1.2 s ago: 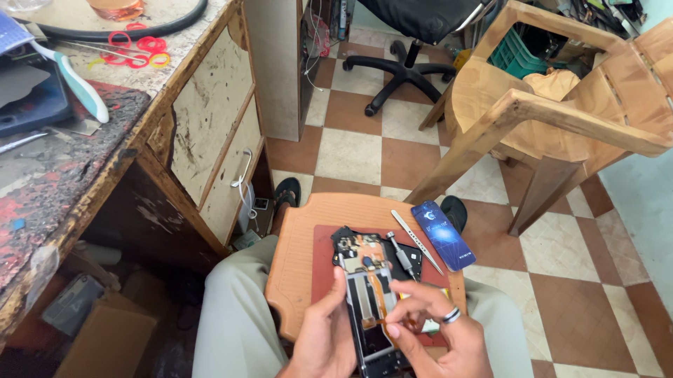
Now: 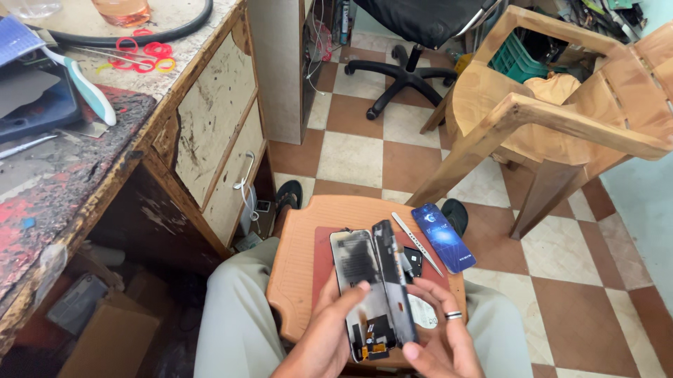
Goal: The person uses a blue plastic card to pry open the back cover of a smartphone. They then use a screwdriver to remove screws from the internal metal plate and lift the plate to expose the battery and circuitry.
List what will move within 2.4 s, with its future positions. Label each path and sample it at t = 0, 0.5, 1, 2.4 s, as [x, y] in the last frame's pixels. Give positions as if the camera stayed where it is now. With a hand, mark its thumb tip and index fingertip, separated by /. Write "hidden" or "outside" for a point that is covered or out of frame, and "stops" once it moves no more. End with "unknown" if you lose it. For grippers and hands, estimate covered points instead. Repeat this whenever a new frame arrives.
smartphone chassis frame: [394, 286] [405, 285] [443, 279] [442, 279]
phone display panel with orange flex cable: [361, 294] [364, 295] [358, 288] [296, 258]
left hand: [363, 280]/[366, 255] [382, 330]/[368, 255] [362, 309]/[363, 246] [321, 252]/[303, 228]
right hand: [404, 343]/[417, 283] [427, 338]/[427, 275] [472, 326]/[457, 274] [492, 321]/[456, 275]

